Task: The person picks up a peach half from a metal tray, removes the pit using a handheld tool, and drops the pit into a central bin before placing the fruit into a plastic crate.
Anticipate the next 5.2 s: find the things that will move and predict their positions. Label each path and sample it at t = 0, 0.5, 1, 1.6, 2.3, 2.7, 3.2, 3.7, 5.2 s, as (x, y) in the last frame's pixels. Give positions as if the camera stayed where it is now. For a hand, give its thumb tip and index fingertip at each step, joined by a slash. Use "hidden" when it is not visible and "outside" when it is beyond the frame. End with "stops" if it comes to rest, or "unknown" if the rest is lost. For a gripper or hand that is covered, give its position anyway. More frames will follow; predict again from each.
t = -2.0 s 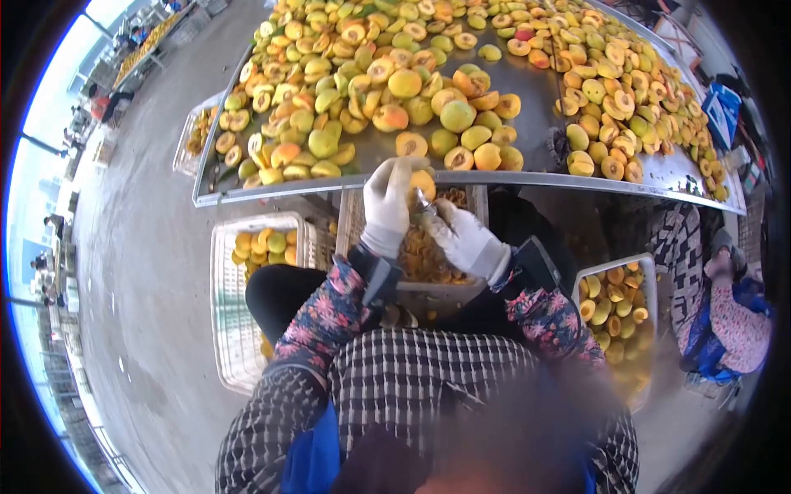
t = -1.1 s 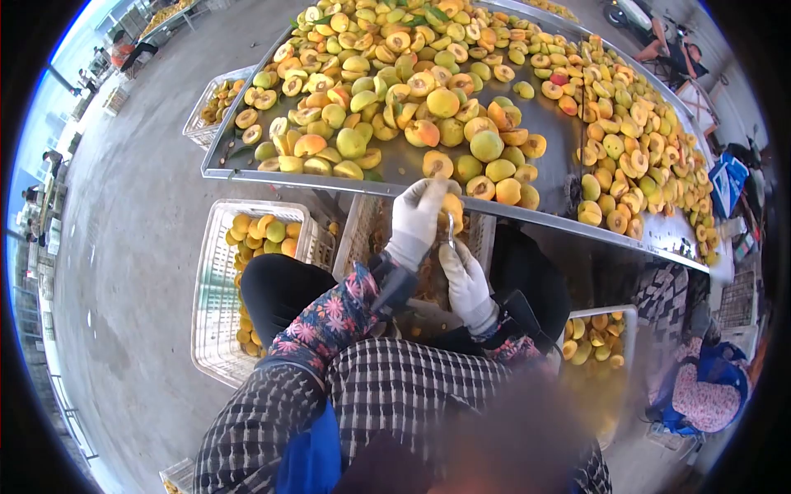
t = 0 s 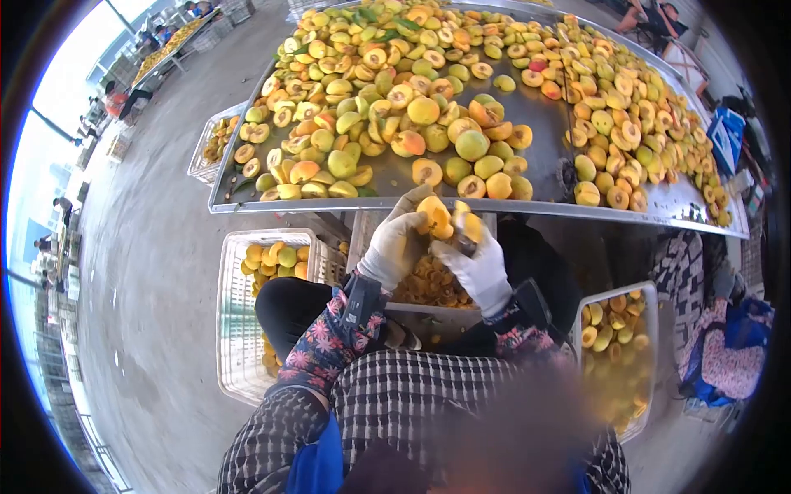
metal pitting tool: (462, 240) (480, 228) (456, 239) (464, 245) (435, 208) (437, 219) (435, 241) (436, 242) (440, 210)
yellow peach half: (434, 217) (416, 219) (234, 267) hidden hidden hidden hidden hidden hidden
peach piece with pit: (468, 225) (484, 218) (450, 234) hidden hidden hidden hidden hidden hidden
yellow peach half: (426, 173) (426, 173) (426, 173) (426, 173) (420, 189) (422, 203) (427, 222) (416, 213) hidden
orange-red peach half: (408, 144) (408, 144) (408, 144) (408, 144) (408, 144) (408, 144) (408, 144) (408, 144) (423, 197)
left hand: (421, 214)/(429, 188) (402, 212)/(409, 188) (287, 212)/(271, 187) (431, 174)/(424, 155) (389, 157)/(419, 161) (392, 163)/(428, 179) (401, 171)/(437, 205) (390, 172)/(420, 188) (402, 170)/(423, 173)
right hand: (440, 247)/(449, 222) (463, 234)/(465, 224) (462, 239)/(452, 246) (454, 251)/(453, 248) (443, 221)/(448, 212) (434, 236)/(444, 218) (436, 251)/(435, 236) (452, 247)/(434, 272) (437, 227)/(446, 213)

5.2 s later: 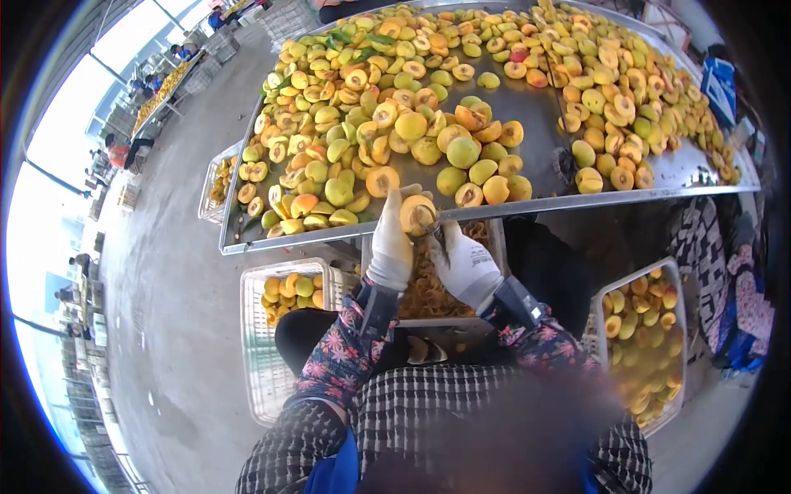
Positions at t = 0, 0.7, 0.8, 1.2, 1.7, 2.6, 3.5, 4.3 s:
metal pitting tool: (434, 226) (433, 255) (436, 250) (443, 248) (454, 267) (459, 273) (436, 222) (444, 233)
orange-red peach half: (418, 215) (428, 238) (427, 238) (436, 235) (446, 236) hidden hidden hidden
orange peach half: (383, 182) (383, 182) (383, 182) (383, 182) (383, 182) (383, 182) (402, 205) (412, 225)
left hand: (390, 192)/(412, 191) (411, 203)/(434, 222) (413, 197)/(434, 220) (413, 199)/(438, 216) (423, 195)/(448, 212) (317, 196)/(304, 180) (373, 188)/(396, 181) (392, 209)/(408, 189)
right hand: (433, 244)/(441, 228) (434, 270)/(432, 259) (438, 264)/(430, 260) (444, 267)/(439, 259) (462, 253)/(449, 278) (464, 286)/(466, 261) (441, 251)/(446, 227) (443, 256)/(448, 232)

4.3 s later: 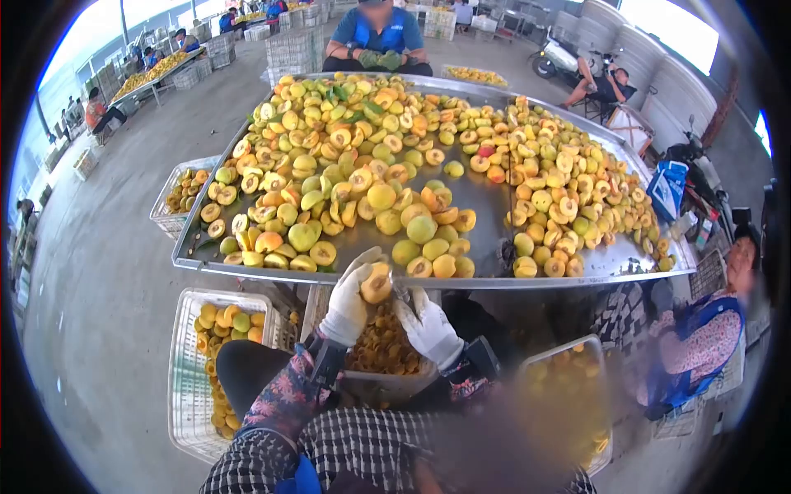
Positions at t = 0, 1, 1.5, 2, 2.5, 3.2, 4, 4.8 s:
metal pitting tool: (403, 294) hidden hidden hidden hidden hidden (400, 339) (385, 293)
orange peach half: (376, 283) (378, 290) hidden hidden hidden (400, 298) hidden hidden
yellow peach half: (323, 253) (323, 253) (323, 253) (323, 253) (323, 253) (323, 253) (323, 253) (347, 259)
left hand: (363, 265)/(378, 252) (368, 267)/(380, 269) (358, 265)/(370, 270) (362, 271)/(375, 274) (383, 274)/(391, 285) (389, 276)/(401, 287) (310, 250)/(303, 241) (341, 244)/(344, 236)
right hand: (400, 313)/(406, 294) (381, 321)/(383, 295) (384, 325)/(390, 297) (391, 322)/(393, 300) (392, 324)/(392, 311) (400, 318)/(393, 334) (406, 348)/(410, 330) (387, 314)/(391, 296)

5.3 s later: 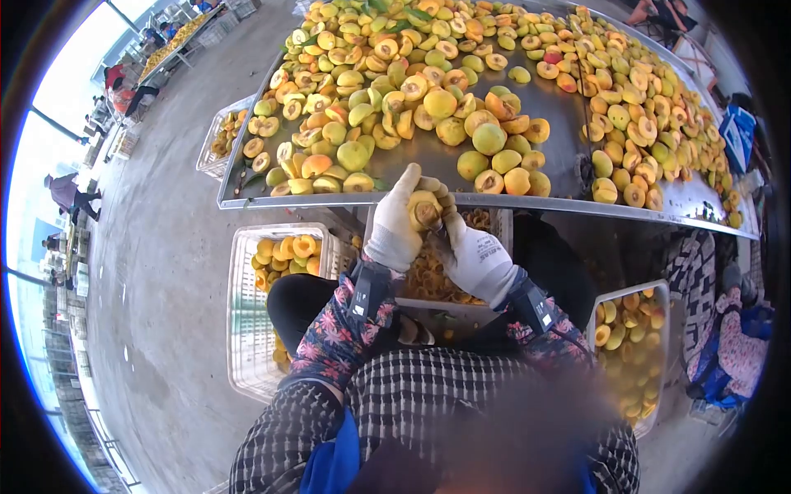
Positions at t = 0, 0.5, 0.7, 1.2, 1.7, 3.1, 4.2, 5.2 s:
metal pitting tool: (439, 227) (441, 227) (452, 227) (471, 236) (491, 238) (493, 204) (469, 232) (471, 228)
yellow peach half: (424, 209) (436, 210) (445, 212) (464, 213) hidden hidden hidden hidden
green-yellow peach half: (353, 156) (353, 156) (353, 156) (353, 156) (353, 156) (463, 173) (458, 216) (464, 207)
left hand: (408, 168)/(428, 188) (422, 171)/(439, 189) (430, 173)/(449, 191) (454, 174)/(472, 190) (341, 194)/(324, 187) (461, 167)/(462, 154) (444, 182)/(462, 191) (445, 178)/(467, 183)
right hand: (435, 242)/(446, 216) (441, 243)/(434, 229) (452, 236)/(441, 243) (482, 239)/(467, 257) (489, 253)/(489, 258) (490, 232)/(491, 217) (464, 249)/(474, 230) (468, 241)/(477, 221)

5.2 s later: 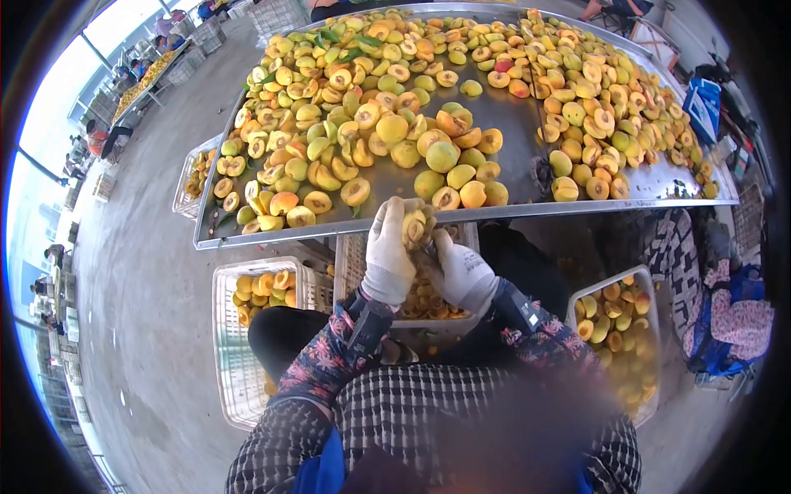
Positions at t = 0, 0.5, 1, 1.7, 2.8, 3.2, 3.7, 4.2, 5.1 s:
metal pitting tool: (426, 246) (425, 237) (423, 256) (424, 262) (436, 266) (397, 218) (403, 225) (429, 225) (420, 252)
green-yellow peach half: (417, 227) (410, 218) (412, 243) (402, 236) hidden hidden hidden hidden hidden
green-yellow peach half: (356, 191) (356, 191) (356, 191) (356, 191) (366, 186) (382, 210) (389, 215) (395, 216) (401, 232)
left hand: (392, 203)/(415, 204) (386, 195)/(413, 197) (411, 204)/(427, 232) (395, 200)/(415, 215) (369, 184)/(363, 168) (346, 189)/(376, 179) (357, 192)/(388, 186) (370, 201)/(400, 184) (377, 192)/(410, 207)
right hand: (424, 259)/(432, 239) (423, 248)/(429, 231) (420, 267)/(412, 271) (427, 270)/(419, 279) (439, 285)/(440, 262) (399, 241)/(409, 223) (403, 250)/(409, 227) (430, 251)/(432, 219) (421, 271)/(426, 246)

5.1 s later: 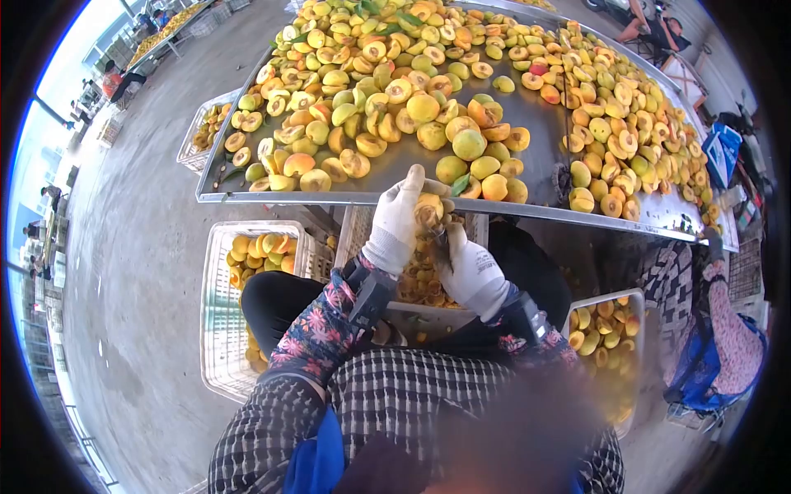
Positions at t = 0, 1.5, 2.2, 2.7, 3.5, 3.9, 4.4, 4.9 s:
metal pitting tool: (440, 235) (448, 240) (442, 267) (449, 233) (441, 240) (432, 237) (436, 238) (445, 238)
green-yellow peach half: (429, 211) (446, 220) hidden hidden hidden hidden hidden hidden
green-yellow peach half: (451, 170) (451, 170) (454, 161) (415, 174) (424, 221) (421, 220) (430, 223) (436, 219)
left hand: (410, 166)/(439, 188) (455, 187)/(458, 207) (459, 169)/(445, 147) (399, 154)/(424, 149) (412, 175)/(439, 199) (396, 182)/(427, 196) (418, 176)/(438, 202) (427, 175)/(446, 202)
right hand: (438, 254)/(446, 230) (449, 252)/(445, 257) (445, 282)/(452, 276) (452, 254)/(454, 241) (443, 258)/(449, 243) (431, 256)/(435, 246) (434, 257)/(422, 259) (448, 251)/(439, 260)

